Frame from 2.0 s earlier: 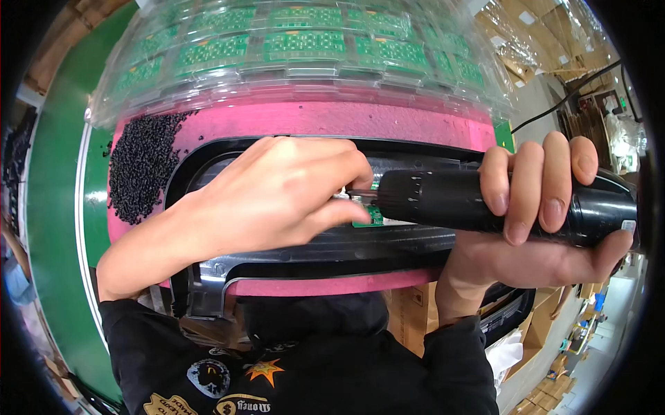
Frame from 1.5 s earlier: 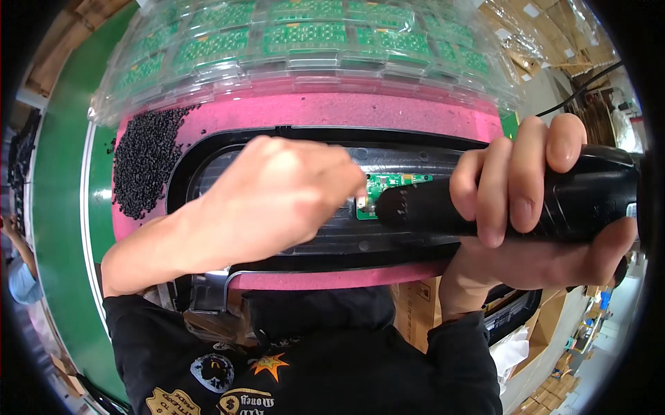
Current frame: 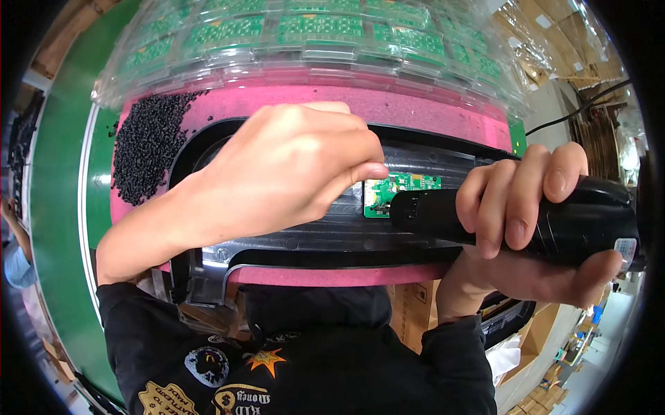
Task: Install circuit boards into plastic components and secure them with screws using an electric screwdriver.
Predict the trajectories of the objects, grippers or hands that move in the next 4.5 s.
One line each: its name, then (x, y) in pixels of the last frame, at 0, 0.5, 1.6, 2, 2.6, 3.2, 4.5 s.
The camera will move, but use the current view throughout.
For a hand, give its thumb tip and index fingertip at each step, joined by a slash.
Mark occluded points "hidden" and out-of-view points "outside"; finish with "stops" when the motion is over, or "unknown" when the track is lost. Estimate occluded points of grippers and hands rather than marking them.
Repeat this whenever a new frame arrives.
black electric screwdriver: (509, 216) (498, 231) (505, 254) (530, 261) (554, 219) (556, 204) (471, 127)
black plastic housing: (343, 216) (343, 216) (343, 216) (343, 216) (343, 216) (343, 216) (38, 179)
green circuit board: (395, 189) (395, 189) (395, 189) (395, 189) (395, 189) (395, 189) (21, 185)
left hand: (362, 179)/(359, 167) (359, 176)/(351, 162) (348, 202)/(352, 185) (364, 209)/(374, 191) (340, 208)/(369, 182) (358, 195)/(379, 177) (39, 230)/(38, 233)
right hand: (616, 288)/(561, 174) (575, 350)/(534, 193) (583, 384)/(577, 226) unknown

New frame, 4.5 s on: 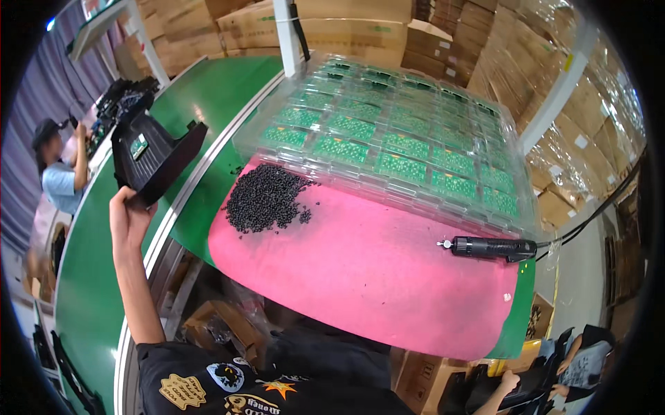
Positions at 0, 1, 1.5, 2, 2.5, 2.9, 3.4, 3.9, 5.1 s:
black plastic housing: (154, 156) (140, 186) stops
black plastic housing: (519, 384) (406, 304) (381, 298) (373, 302) (383, 299) stops
green circuit board: (138, 146) (129, 185) stops
green circuit board: hidden hidden hidden (381, 75) (410, 203) (448, 260) (442, 272) (414, 291) (412, 291)
left hand: (134, 189)/(132, 190) (368, 257)/(382, 230) (358, 236)/(357, 233) (355, 239)/(356, 237) (389, 213)/(403, 168) (418, 248)/(434, 237) (406, 277)/(427, 241) (371, 301)/(391, 271) (300, 210)/(318, 198)
right hand: (509, 370)/(511, 378) (474, 358)/(478, 352) (402, 114)/(406, 95) (387, 95)/(391, 79) (444, 219)/(440, 204) (474, 285)/(488, 248) (451, 304)/(478, 270) (432, 317)/(446, 284) (534, 265)/(545, 238)

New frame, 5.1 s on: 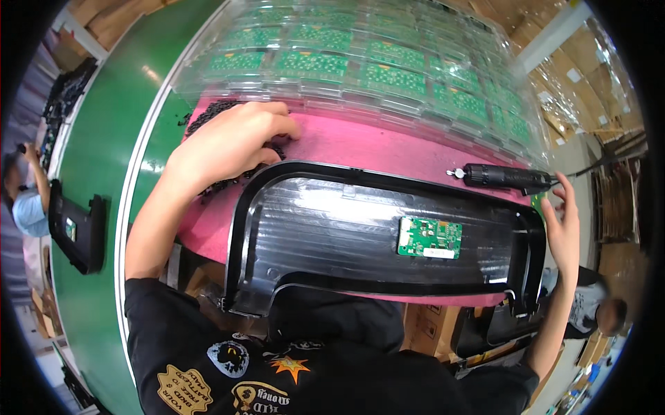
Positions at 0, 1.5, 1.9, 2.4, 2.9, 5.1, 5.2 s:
black electric screwdriver: (504, 177) (546, 282) (544, 294) (534, 299) (555, 241) (518, 288) (518, 288)
left hand: (271, 151)/(292, 132) (449, 242)/(456, 230) (441, 224)/(456, 202) (433, 233)/(452, 210) (388, 214)/(425, 207) (420, 213)/(436, 200) (419, 214)/(436, 201)

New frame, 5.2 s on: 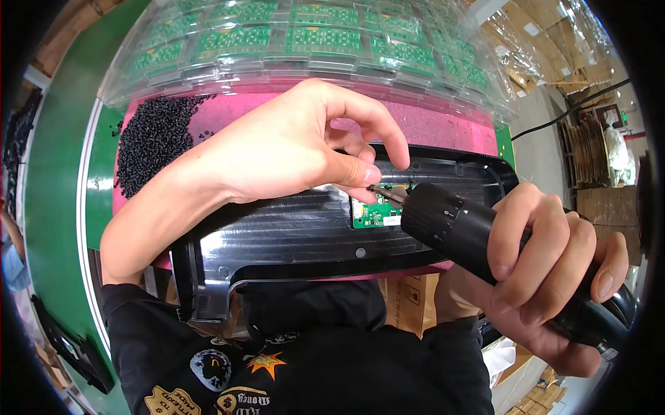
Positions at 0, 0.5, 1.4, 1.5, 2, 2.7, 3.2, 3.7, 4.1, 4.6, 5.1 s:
black electric screwdriver: (504, 254) (515, 252) (510, 234) (514, 221) (429, 184) (485, 227) (488, 247) (426, 260) (444, 268) (520, 257) (553, 195)
left hand: (372, 182)/(390, 165) (375, 199)/(382, 188) (376, 207)/(387, 187) (364, 171)/(376, 157) (361, 143)/(362, 127) (364, 184)/(364, 163) (375, 194)/(372, 179) (386, 163)/(358, 148) (355, 190)/(360, 169) (374, 225)/(392, 191) (349, 168)/(364, 144)
right hand: (557, 379)/(595, 299) (577, 371)/(606, 285) (584, 347)/(602, 249) (594, 343)/(593, 194) (553, 196)/(458, 119) (603, 335)/(593, 195) (591, 334)/(547, 200) (491, 365)/(456, 234) (551, 363)/(527, 231) (585, 358)/(596, 273) (584, 254)/(535, 189)

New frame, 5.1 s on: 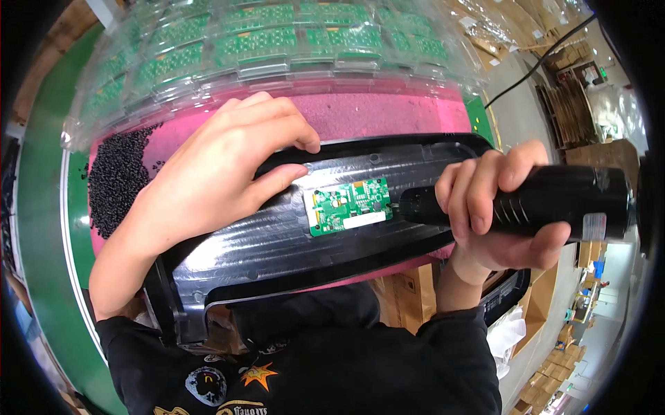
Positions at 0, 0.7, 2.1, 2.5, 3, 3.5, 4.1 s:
black electric screwdriver: (514, 202) (466, 113) (407, 106) stops
black plastic housing: (322, 218) (312, 213) (31, 238) (25, 272) stops
black plastic housing: hidden hidden (513, 214) (406, 157) (321, 208) (315, 243) (317, 216)
green circuit board: (349, 206) (350, 206) (27, 263) (22, 283) stops
left hand: (294, 174)/(305, 146) (207, 184)/(214, 156) (30, 255)/(33, 245) (43, 171)/(40, 140) (237, 159)/(246, 143) (254, 161)/(250, 160) (212, 52)/outside
right hand: (580, 243)/(511, 168) (514, 95)/(493, 91) (509, 232)/(511, 229) (508, 244)/(512, 240) (408, 76)/(408, 48) outside (341, 5)/outside

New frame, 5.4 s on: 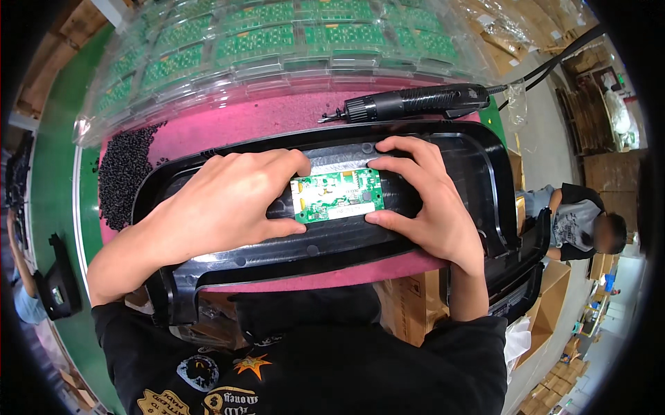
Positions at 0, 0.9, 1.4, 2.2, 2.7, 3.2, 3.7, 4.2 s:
black electric screwdriver: (414, 103) (414, 103) (419, 38) (514, 186) (495, 232) (483, 230) (517, 162) (501, 135)
green circuit board: (338, 195) (339, 197) (335, 196) (316, 206) stops
left hand: (290, 227)/(302, 170) (296, 230)/(305, 171) (299, 208)/(297, 170) (299, 185)/(291, 169) (301, 204)/(315, 198) (296, 224)/(301, 201) (281, 166)/(278, 167) (289, 223)/(292, 210)
right hand: (378, 215)/(379, 166) (486, 112)/(491, 90) (438, 1)/outside unknown

